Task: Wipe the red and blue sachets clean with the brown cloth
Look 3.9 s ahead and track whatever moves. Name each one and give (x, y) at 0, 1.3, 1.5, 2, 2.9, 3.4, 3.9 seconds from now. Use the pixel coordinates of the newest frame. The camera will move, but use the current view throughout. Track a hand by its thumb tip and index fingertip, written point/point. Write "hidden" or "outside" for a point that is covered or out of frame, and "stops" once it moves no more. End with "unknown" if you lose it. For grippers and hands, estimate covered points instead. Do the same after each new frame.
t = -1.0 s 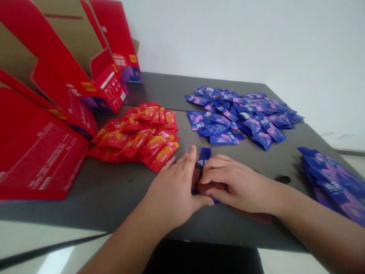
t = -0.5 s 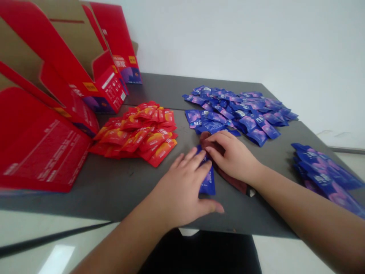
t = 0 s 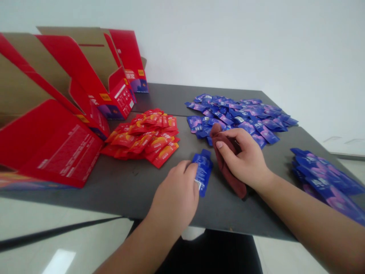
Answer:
blue sachet: (202, 174) (198, 180) (199, 182) (204, 179) (203, 185) (200, 175) (202, 177)
brown cloth: (229, 166) (219, 193) (223, 200) (229, 181) (236, 193) (229, 209) (225, 179)
left hand: (191, 178)/(197, 162) (198, 186)/(192, 157) (197, 187)/(187, 155) (201, 191)/(206, 167) (209, 205)/(199, 161) (208, 197)/(192, 155) (208, 198)/(195, 155)
right hand: (219, 143)/(219, 138) (200, 177)/(195, 172) (197, 181)/(194, 182) (208, 155)/(206, 154) (208, 165)/(208, 166) (204, 190)/(197, 186) (204, 157)/(202, 158)

